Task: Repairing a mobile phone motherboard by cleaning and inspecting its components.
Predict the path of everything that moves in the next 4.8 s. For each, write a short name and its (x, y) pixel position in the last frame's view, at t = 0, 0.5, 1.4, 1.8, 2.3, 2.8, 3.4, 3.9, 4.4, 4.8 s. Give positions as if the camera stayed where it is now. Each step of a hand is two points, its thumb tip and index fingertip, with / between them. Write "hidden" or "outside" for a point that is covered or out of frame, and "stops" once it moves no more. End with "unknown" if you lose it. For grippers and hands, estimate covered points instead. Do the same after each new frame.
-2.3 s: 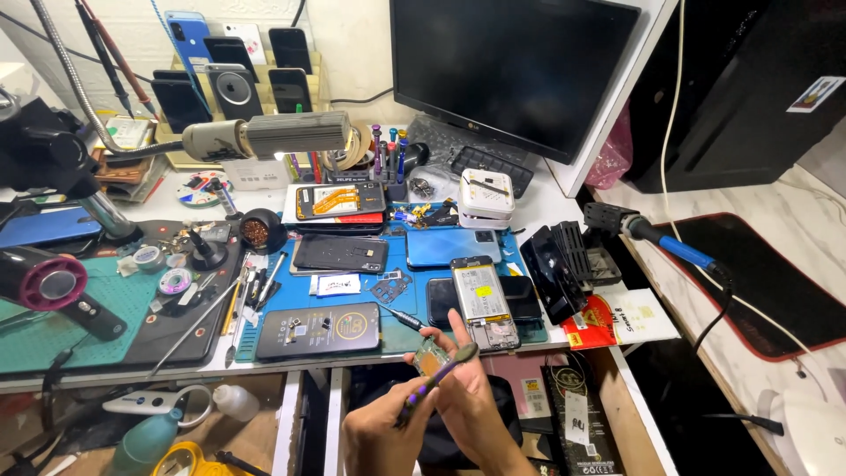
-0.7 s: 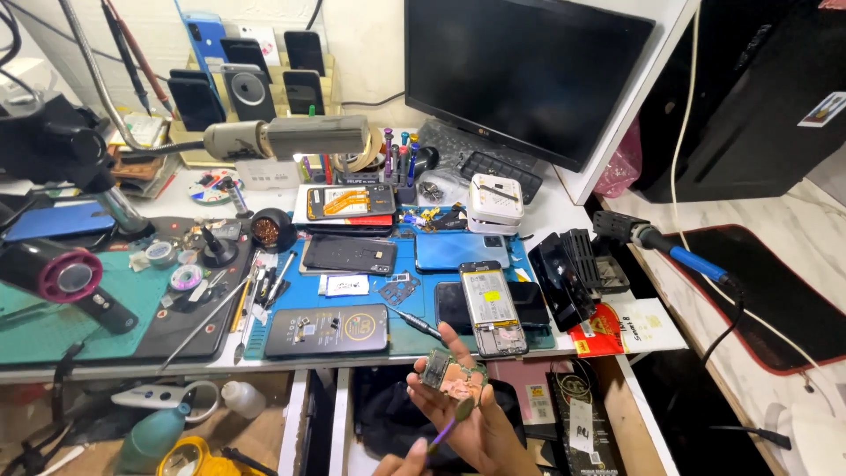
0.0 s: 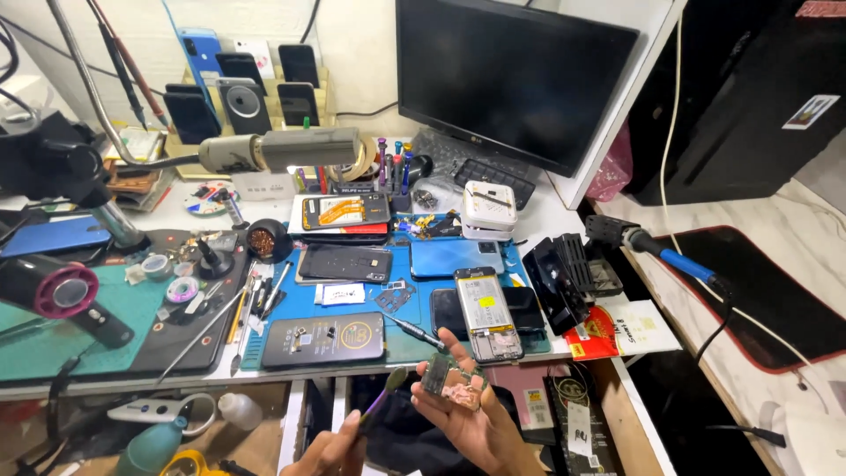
phone motherboard: (452, 383) (445, 392) outside outside outside outside outside stops
purple and green toothbrush: (375, 405) (402, 407) (318, 457) outside outside outside stops
left hand: (357, 429)/(357, 416) (387, 441)/(388, 422) (337, 466)/(336, 460) (336, 469)/outside (344, 470)/outside unknown
right hand: (485, 383)/(445, 338) (471, 405)/(437, 340) outside/(344, 443) outside/(338, 460) outside/(346, 449) outside/(349, 436) outside/(346, 444) stops

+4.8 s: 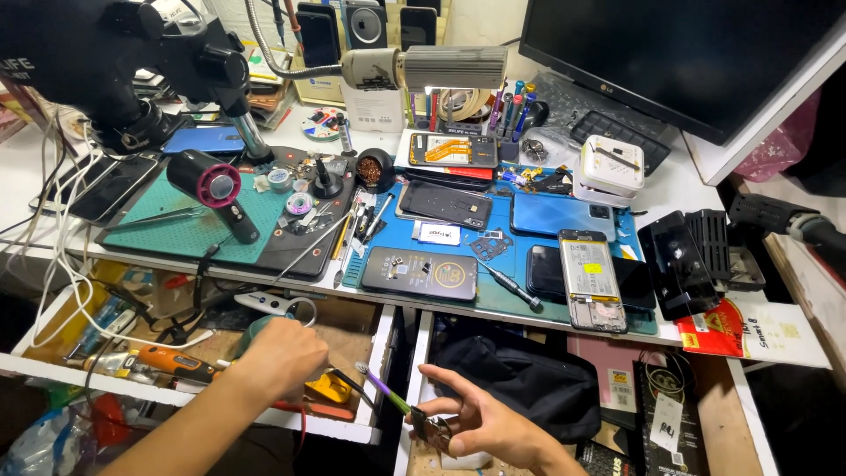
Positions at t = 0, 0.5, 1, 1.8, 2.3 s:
small translucent squeeze bottle: hidden hidden (302, 348) (328, 324) (328, 324)
left hand: (292, 397)/(305, 366) (292, 399)/(305, 367) (298, 367)/(311, 342) (324, 354)/(324, 375) (390, 401)/(418, 409)

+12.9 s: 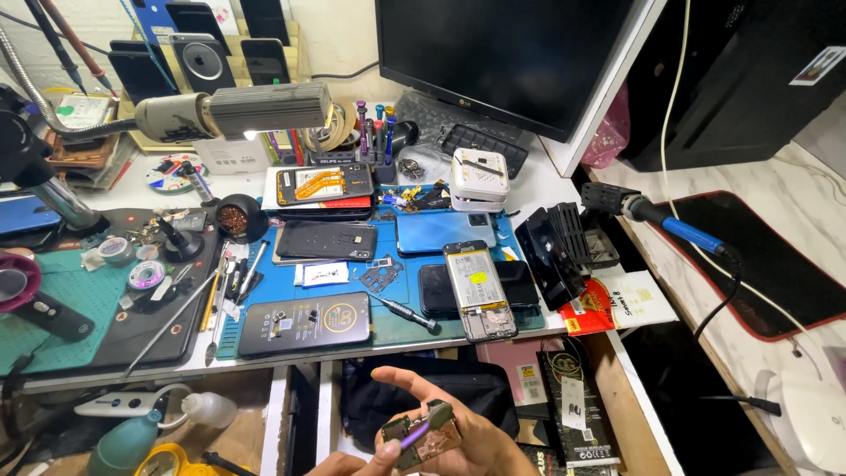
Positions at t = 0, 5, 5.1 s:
phone motherboard: (423, 436) (433, 376) (448, 365)
right hand: (441, 422)/(373, 376) (474, 391)/(433, 344) (479, 380)/(442, 337)

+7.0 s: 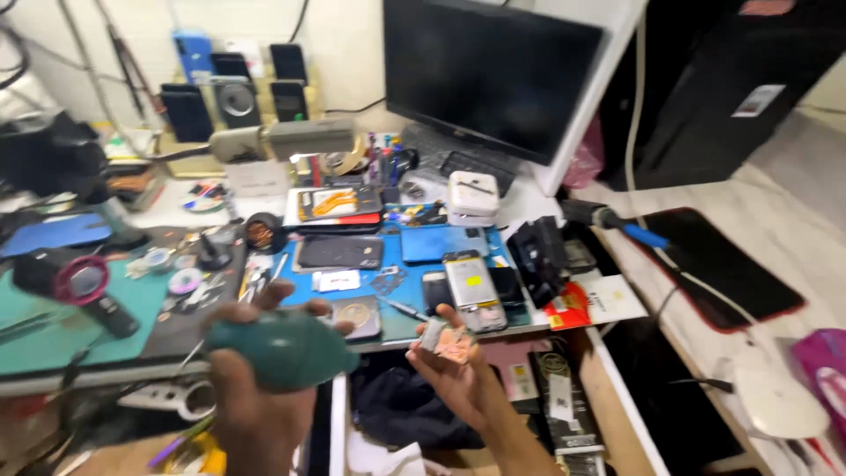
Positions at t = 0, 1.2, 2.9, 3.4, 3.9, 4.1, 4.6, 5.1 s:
phone motherboard: (446, 342) hidden (474, 341) (449, 326) (425, 311) (416, 306) (389, 323) (387, 323)
teal rubber air blower: (282, 350) (395, 330) (432, 314) (413, 286) (394, 260) (387, 250) (335, 258) (333, 266)
left hand: (214, 359)/(247, 320) (378, 272)/(409, 294) (385, 297)/(407, 324) unknown

